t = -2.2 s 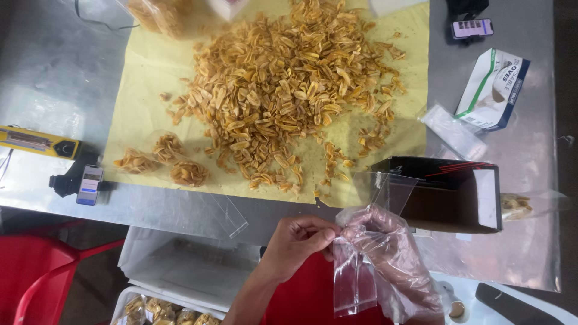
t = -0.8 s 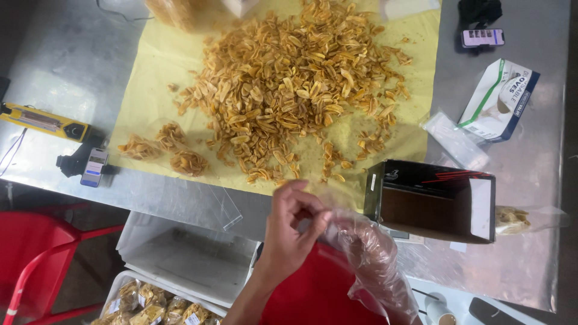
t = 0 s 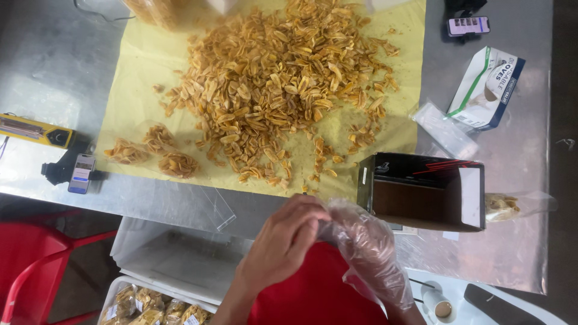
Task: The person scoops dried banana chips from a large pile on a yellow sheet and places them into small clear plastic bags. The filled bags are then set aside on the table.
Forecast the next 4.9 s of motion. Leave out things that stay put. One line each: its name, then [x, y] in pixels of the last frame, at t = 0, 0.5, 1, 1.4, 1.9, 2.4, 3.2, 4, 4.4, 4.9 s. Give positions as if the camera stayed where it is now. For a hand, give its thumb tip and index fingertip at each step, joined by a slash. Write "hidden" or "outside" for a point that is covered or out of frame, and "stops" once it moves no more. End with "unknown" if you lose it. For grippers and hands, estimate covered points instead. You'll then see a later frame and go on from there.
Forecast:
clear plastic bag for banana chips: [327, 226] [318, 183] [327, 183] [329, 169] [324, 158] [355, 154] [283, 181] [258, 161] [260, 134] [290, 115]
handful of banana chips: hidden hidden hidden hidden hidden hidden hidden hidden [280, 119] [305, 69]
left hand: [317, 219]/[328, 219] [296, 195]/[300, 168] [317, 207]/[324, 182] [319, 201]/[317, 176] [332, 209]/[343, 189] [340, 223]/[361, 203] [281, 203]/[274, 175] [240, 184]/[239, 161] [248, 150]/[249, 128] [283, 127]/[279, 99]
right hand: [341, 216]/[333, 205] [325, 222]/[335, 204] [325, 213]/[324, 199] [343, 199]/[336, 167] [338, 185]/[337, 164] [357, 156]/[352, 136] [281, 205]/[278, 184] [293, 110]/[310, 115] [280, 110]/[294, 107] [301, 85]/[320, 63]

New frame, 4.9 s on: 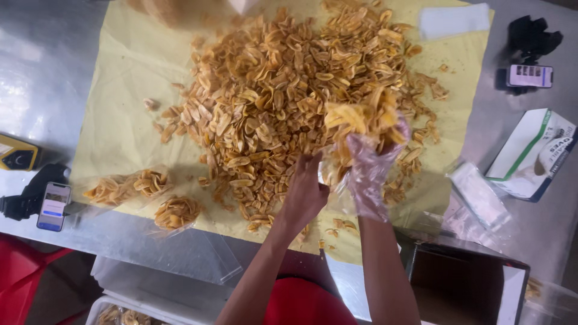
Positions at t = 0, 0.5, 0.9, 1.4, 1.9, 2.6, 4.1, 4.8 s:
clear plastic bag for banana chips: [332, 172] [320, 172] [322, 167] [324, 167] [325, 165] [324, 160] [331, 183] [420, 291]
handful of banana chips: [363, 120] [330, 159] hidden hidden hidden hidden hidden hidden
handful of banana chips: hidden hidden hidden hidden [357, 110] [353, 148] hidden hidden
left hand: [322, 185]/[320, 150] [325, 178]/[315, 149] [313, 178]/[314, 157] [307, 172]/[320, 162] [313, 179]/[316, 157] [324, 175]/[320, 148] [313, 188]/[323, 156] outside/[389, 302]
right hand: [353, 139]/[385, 118] [327, 172]/[339, 152] [328, 165]/[330, 151] [348, 147]/[349, 142] [343, 113]/[363, 105] [330, 160]/[351, 150] [376, 169]/[376, 170] outside

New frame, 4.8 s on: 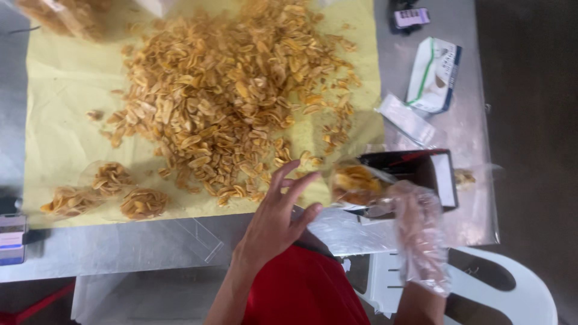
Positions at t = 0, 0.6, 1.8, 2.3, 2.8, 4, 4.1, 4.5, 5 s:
clear plastic bag for banana chips: [358, 184] [401, 176] [525, 244] [475, 190] [461, 189] [394, 178] [387, 175] [380, 182] [380, 182]
left hand: [321, 208]/[316, 175] [312, 250]/[301, 224] [390, 280]/[389, 273] outside unknown
right hand: [406, 195]/[402, 195] [426, 170]/[412, 177] [571, 297]/[567, 286] [513, 216]/[505, 211] [505, 201]/[502, 200] [416, 174]/[416, 184] [408, 173]/[410, 183] [445, 168]/[433, 180] [473, 215]/[468, 217]

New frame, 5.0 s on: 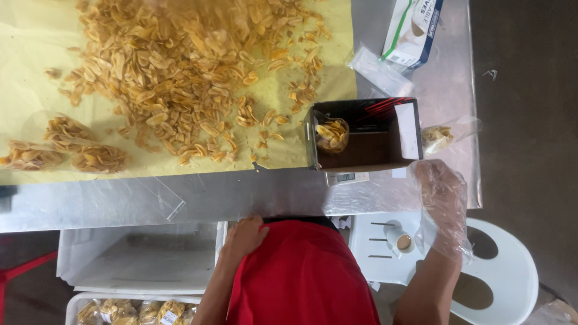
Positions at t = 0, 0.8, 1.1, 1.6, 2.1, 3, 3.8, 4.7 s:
left hand: [268, 227]/[261, 225] [237, 228]/[237, 228] [224, 230]/[226, 230] [215, 232]/[218, 233] [207, 234]/[212, 235] [199, 235]/[206, 238] [202, 235]/[208, 238] [191, 237]/[197, 240]
right hand: [420, 164]/[417, 168] [343, 134]/[345, 136] [342, 127]/[346, 129] [348, 132]/[349, 132] [360, 134]/[357, 132] [319, 99]/[318, 90] [306, 105]/[306, 94] [270, 145]/[269, 146]

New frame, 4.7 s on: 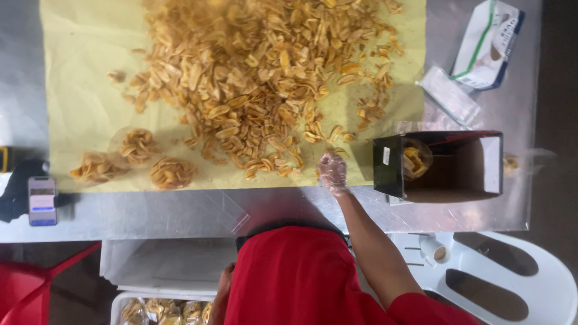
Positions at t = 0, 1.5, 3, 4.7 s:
clear plastic bag for banana chips: [415, 160] [415, 160] [307, 169] [18, 97]
left hand: [246, 249]/[248, 249] [264, 234]/[257, 240] [328, 191]/[335, 182] [12, 111]/outside
right hand: [324, 157]/[324, 158] [463, 231]/[461, 234] [417, 252]/[410, 252] unknown

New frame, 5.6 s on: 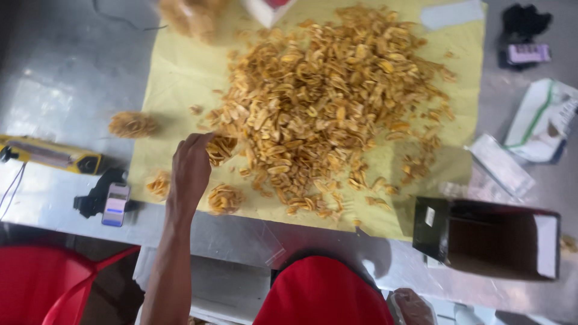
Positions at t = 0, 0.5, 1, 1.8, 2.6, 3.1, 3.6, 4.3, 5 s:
clear bag filled with banana chips: [221, 148] [500, 234] [462, 222] [456, 216] stops
left hand: [201, 154]/[213, 136] [479, 223]/[507, 208] [471, 220]/[481, 209] [356, 241]/[352, 235] [315, 276]/[311, 271] [306, 276]/[305, 272] [308, 267]/[308, 265] [296, 266]/[298, 266] [299, 267]/[298, 265]
right hand: [391, 286]/[392, 285] outside outside outside [545, 288]/[540, 284] [461, 214]/[464, 211] [463, 221]/[459, 209] [495, 184]/[500, 171] [488, 212]/[489, 207]

